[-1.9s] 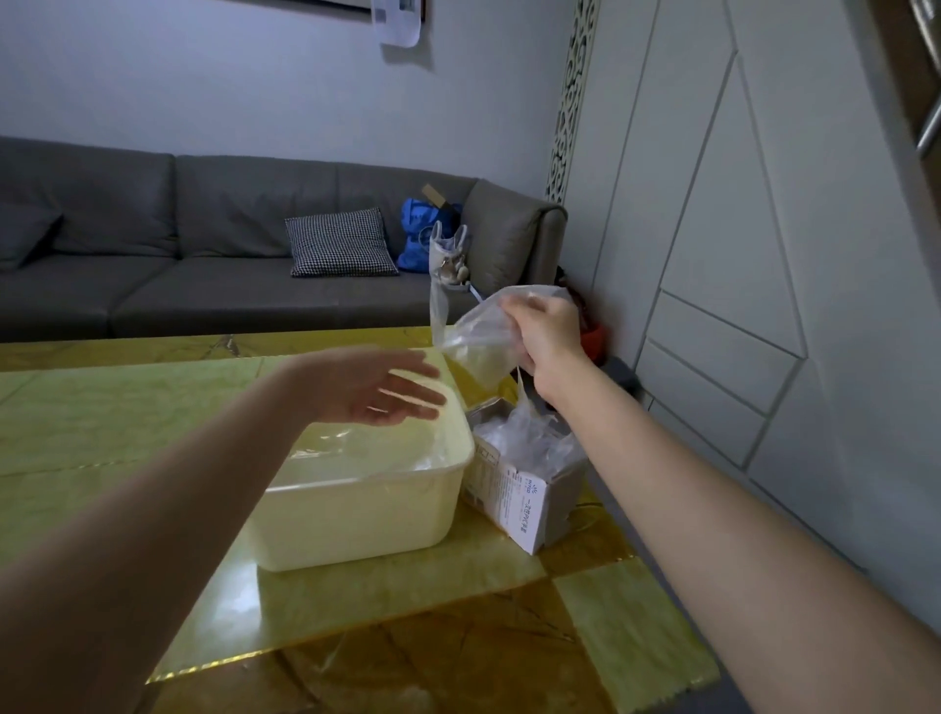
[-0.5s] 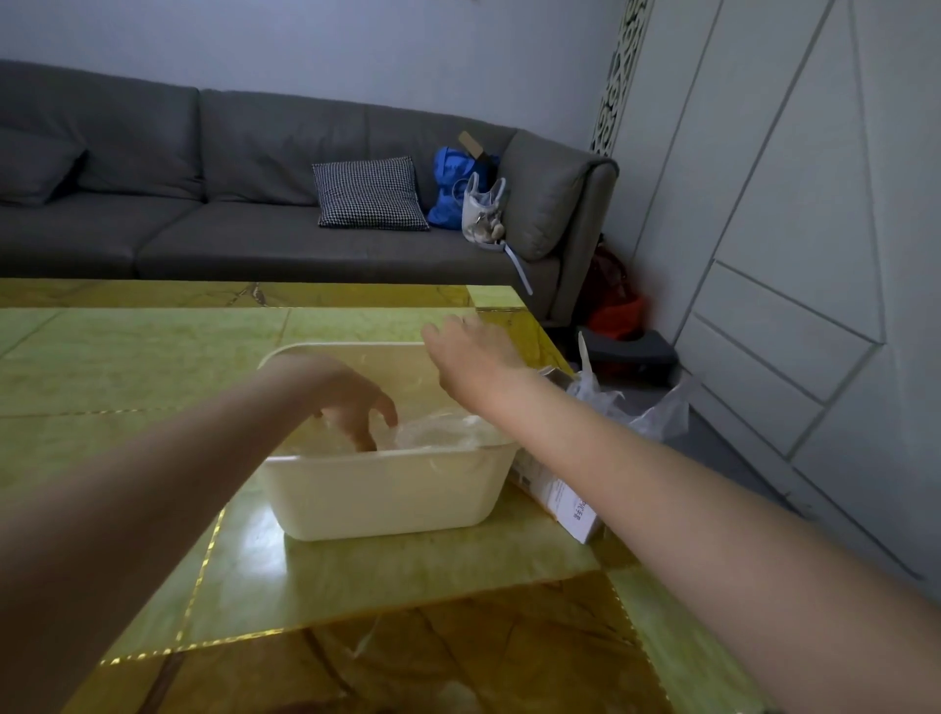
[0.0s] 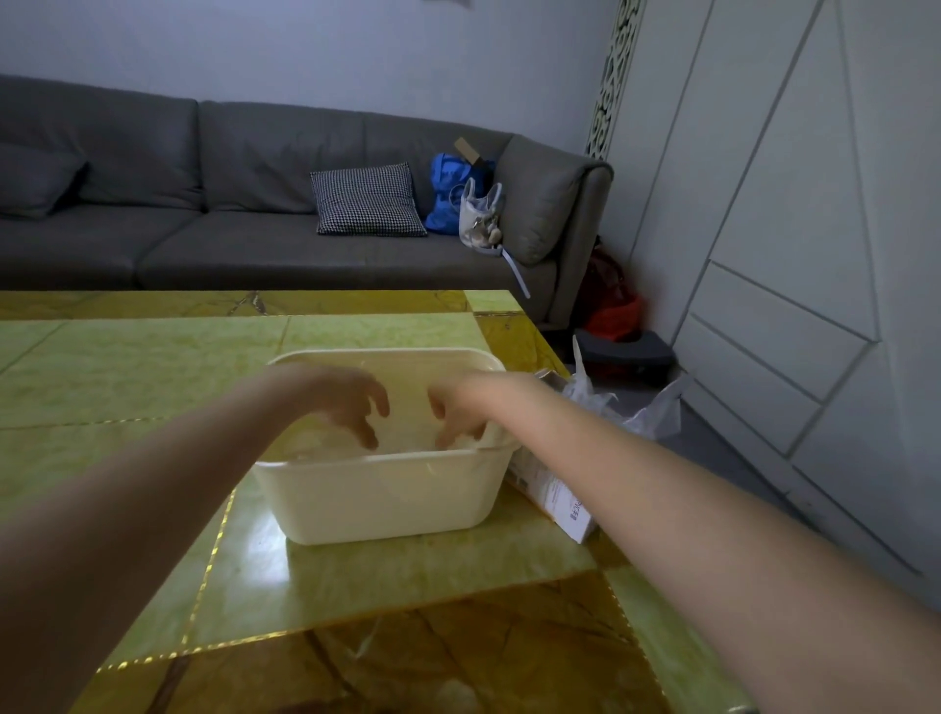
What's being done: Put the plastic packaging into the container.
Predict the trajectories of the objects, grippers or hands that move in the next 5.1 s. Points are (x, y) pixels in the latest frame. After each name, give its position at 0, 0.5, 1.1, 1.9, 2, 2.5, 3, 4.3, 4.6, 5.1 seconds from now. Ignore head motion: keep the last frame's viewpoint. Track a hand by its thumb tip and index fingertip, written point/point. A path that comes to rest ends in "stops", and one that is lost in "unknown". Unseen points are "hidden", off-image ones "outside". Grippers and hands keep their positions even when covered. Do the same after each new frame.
clear plastic glove: (635, 412) (606, 419) (639, 326) (570, 263) (551, 239) (517, 266) (514, 342) (423, 439) (417, 439) hidden
left hand: (374, 443)/(385, 409) (570, 434)/(592, 403) (616, 463)/(610, 453) (556, 283)/(560, 297) (530, 266)/(538, 275) (545, 314)/(543, 313) (531, 289)/(480, 222) (375, 461)/(407, 421) (389, 427)/(391, 412) (580, 437)/(609, 411)
right hand: (442, 440)/(447, 418) (615, 437)/(622, 396) (645, 244)/(670, 259) (675, 163)/(624, 210) (659, 192)/(607, 255) (592, 312)/(580, 300) (573, 315)/(551, 301) (431, 385)/(417, 381) (453, 390)/(452, 403) (590, 401)/(575, 381)

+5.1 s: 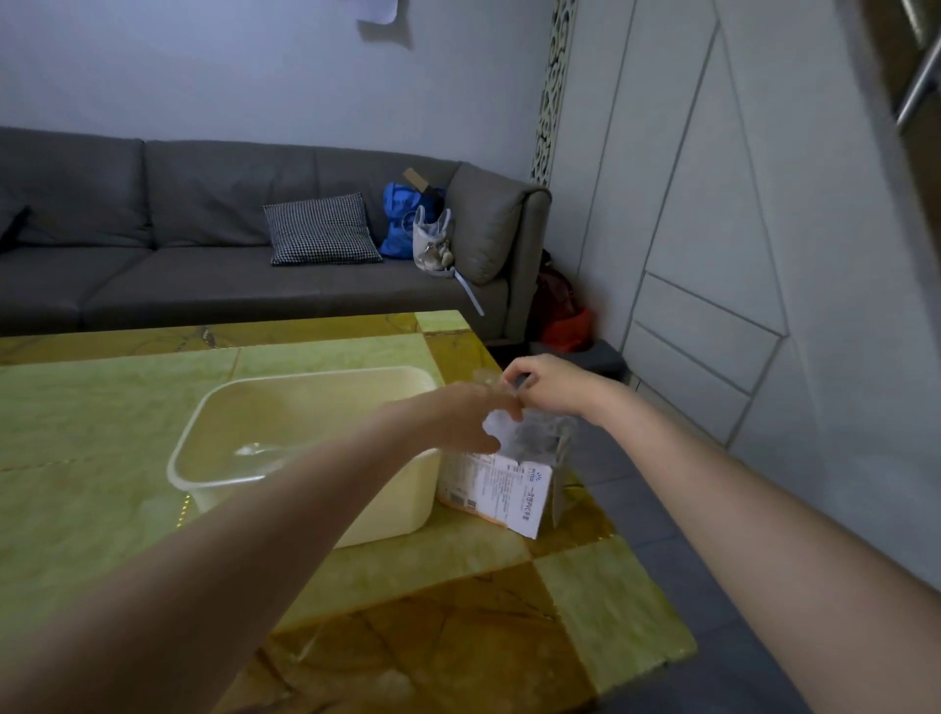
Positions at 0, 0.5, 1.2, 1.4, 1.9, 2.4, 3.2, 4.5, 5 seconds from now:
clear plastic glove: (518, 420) (527, 393) (494, 337) (469, 307) (486, 300) (423, 337) (367, 449) hidden hidden
clear plastic glove: hidden hidden hidden hidden hidden hidden (513, 396) (506, 327) (440, 364)
left hand: (497, 437)/(524, 413) (504, 460)/(521, 440) (517, 345)/(502, 331) (474, 326)/(484, 331) (373, 351)/(379, 351) (416, 338)/(412, 350) (336, 463)/(330, 447) (447, 324)/(456, 325) (463, 325)/(457, 342)
right hand: (508, 405)/(496, 389) (534, 337)/(530, 334) (526, 252)/(527, 247) (526, 258)/(529, 274) (555, 285)/(562, 298) (443, 238)/(434, 255) (385, 395)/(369, 391) (521, 293)/(538, 287) (481, 303)/(483, 320)

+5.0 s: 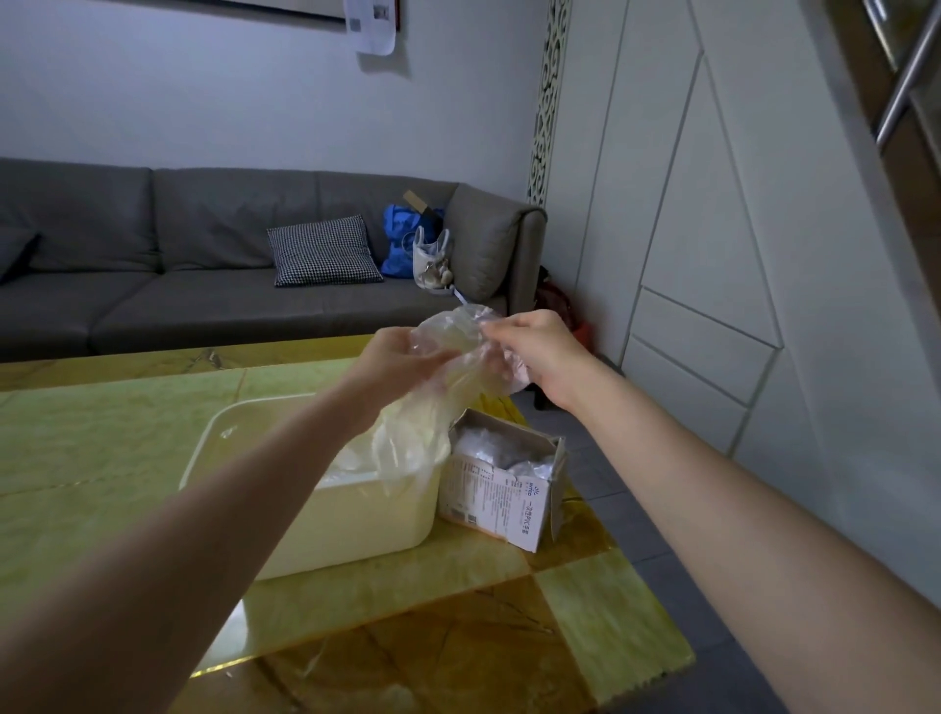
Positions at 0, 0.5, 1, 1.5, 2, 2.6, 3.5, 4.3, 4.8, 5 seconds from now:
clear plastic glove: (438, 383) (368, 378) (359, 445) (350, 470) hidden hidden hidden hidden hidden hidden
clear plastic glove: hidden hidden hidden hidden hidden (507, 438) (485, 386) (476, 382) (399, 348) (343, 377)
left hand: (460, 346)/(455, 362) (251, 307)/(238, 320) (332, 488)/(350, 425) (322, 474)/(329, 442) (460, 431)/(473, 422) (493, 437)/(494, 413) (431, 344)/(435, 353) (444, 303)/(432, 308) (373, 358)/(379, 366) (302, 369)/(283, 388)
right hand: (477, 324)/(479, 340) (462, 325)/(458, 333) (414, 410)/(392, 367) (389, 462)/(379, 445) (481, 447)/(502, 454) (515, 417)/(518, 430) (493, 379)/(499, 356) (445, 335)/(435, 355) (421, 269)/(408, 263) (429, 339)/(407, 327)

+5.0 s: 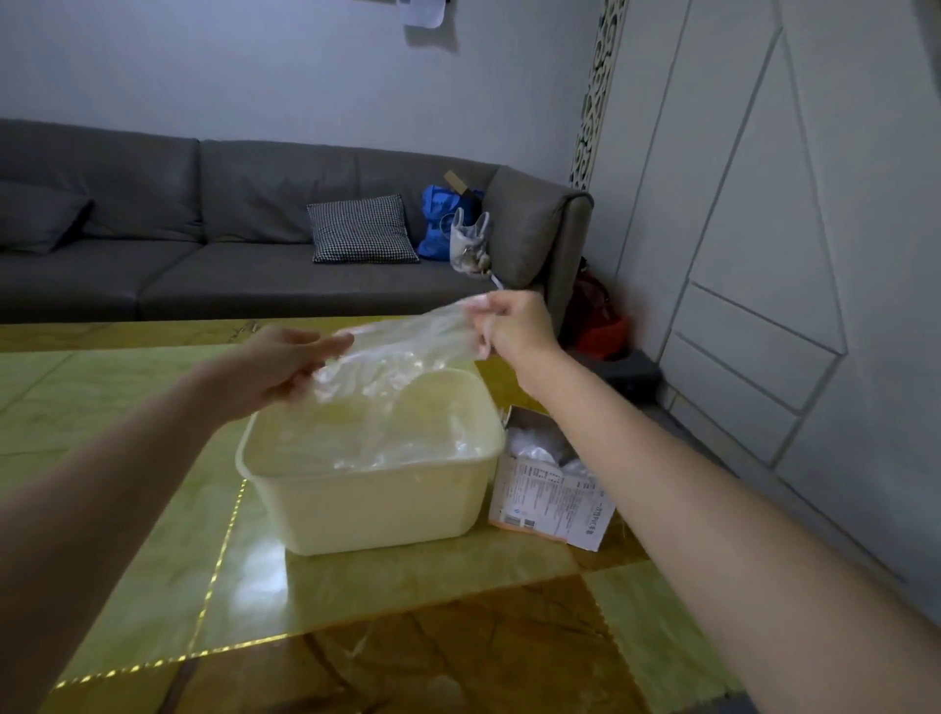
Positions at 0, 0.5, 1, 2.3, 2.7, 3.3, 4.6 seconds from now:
clear plastic glove: (400, 358) (404, 443) (380, 456) hidden hidden hidden hidden
clear plastic glove: hidden hidden hidden (564, 441) (571, 417) (527, 382) (457, 324)
left hand: (360, 347)/(340, 365) (372, 470)/(382, 425) (366, 434)/(374, 414) (534, 455)/(540, 443) (566, 411)/(551, 373) (483, 342)/(483, 348) (431, 288)/(419, 278)
right hand: (489, 323)/(465, 309) (464, 416)/(441, 412) (443, 436)/(453, 449) (534, 412)/(560, 426) (550, 360)/(589, 394) (561, 410)/(557, 414) (456, 294)/(445, 304)

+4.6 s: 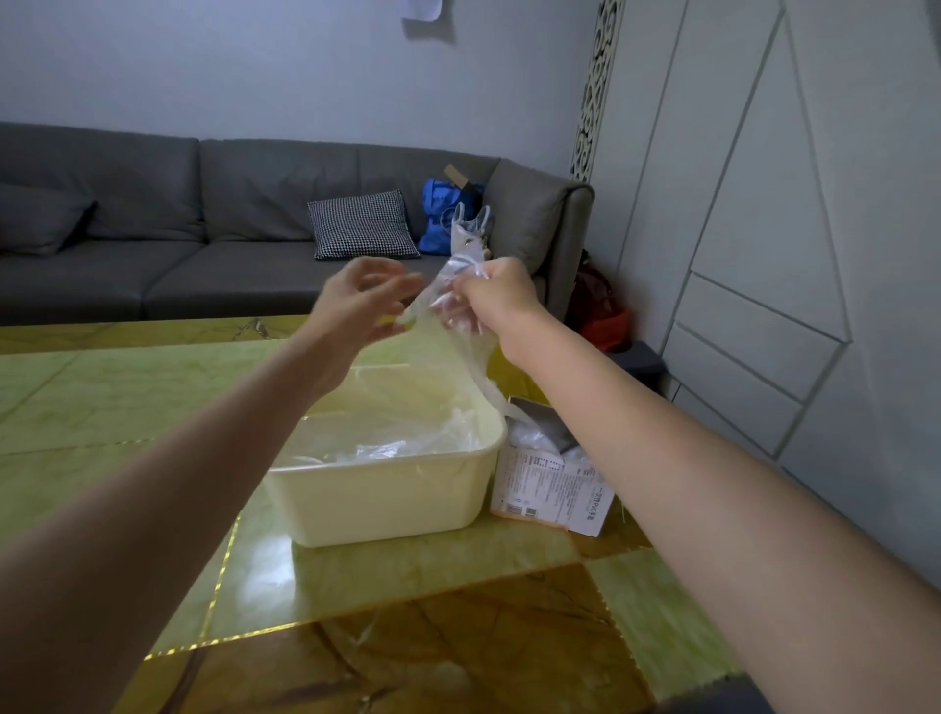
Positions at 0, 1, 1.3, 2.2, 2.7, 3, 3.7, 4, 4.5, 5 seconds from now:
clear plastic glove: (459, 317) (410, 433) (408, 442) hidden hidden hidden hidden hidden hidden hidden
clear plastic glove: hidden hidden hidden hidden (567, 388) (566, 343) (515, 339) (511, 338) (401, 413) (402, 441)
left hand: (432, 281)/(421, 272) (382, 447)/(392, 405) (391, 455)/(396, 420) (531, 434)/(530, 425) (532, 460)/(555, 440) (564, 397)/(556, 374) (511, 310)/(497, 313) (429, 313)/(416, 341) (414, 374)/(406, 342) (387, 460)/(407, 405)
right hand: (457, 286)/(447, 297) (463, 396)/(434, 365) (448, 444)/(447, 442) (553, 436)/(560, 448) (575, 340)/(566, 362) (598, 287)/(591, 312) (535, 298)/(539, 316) (586, 301)/(575, 304) (471, 377)/(461, 342) (441, 444)/(432, 429)

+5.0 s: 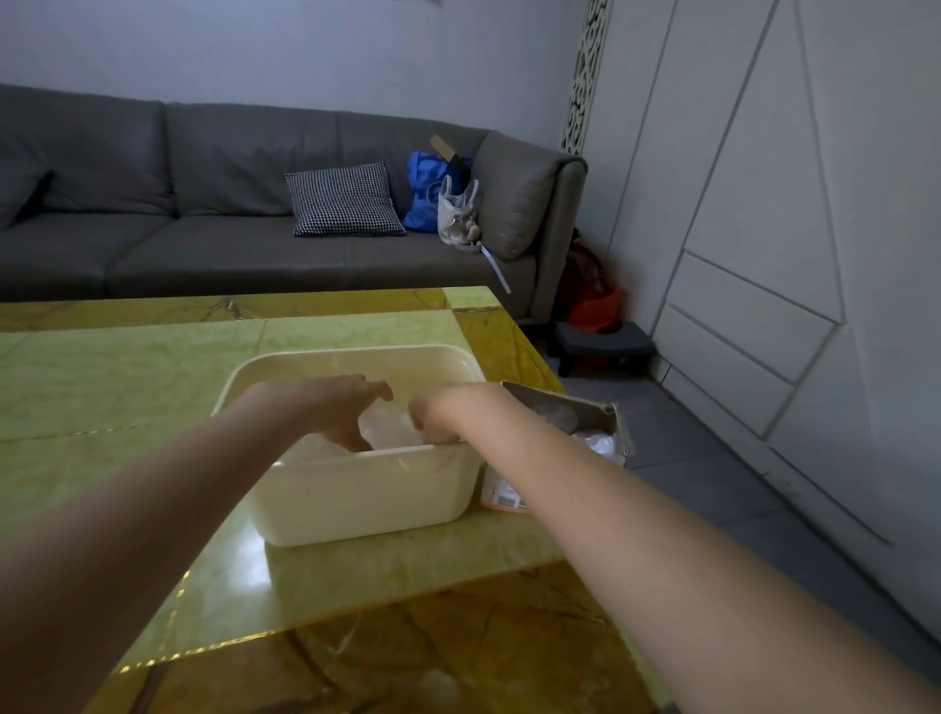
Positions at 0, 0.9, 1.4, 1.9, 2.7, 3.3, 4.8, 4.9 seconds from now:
clear plastic glove: hidden hidden (554, 415) (566, 374) (492, 342) (507, 329) (426, 316) (396, 334)
left hand: (368, 451)/(390, 391) (525, 417)/(532, 408) (530, 424)/(533, 413) (528, 433)/(547, 420) (513, 314)/(500, 325) (492, 364)/(493, 379) (364, 317)/(348, 327) (289, 303)/(282, 311)
right hand: (427, 434)/(418, 417) (538, 438)/(554, 440) (568, 396)/(564, 418) (593, 311)/(580, 326) (513, 293)/(506, 315) (548, 297)/(547, 302) (529, 277)/(516, 282) (509, 306)/(497, 311)

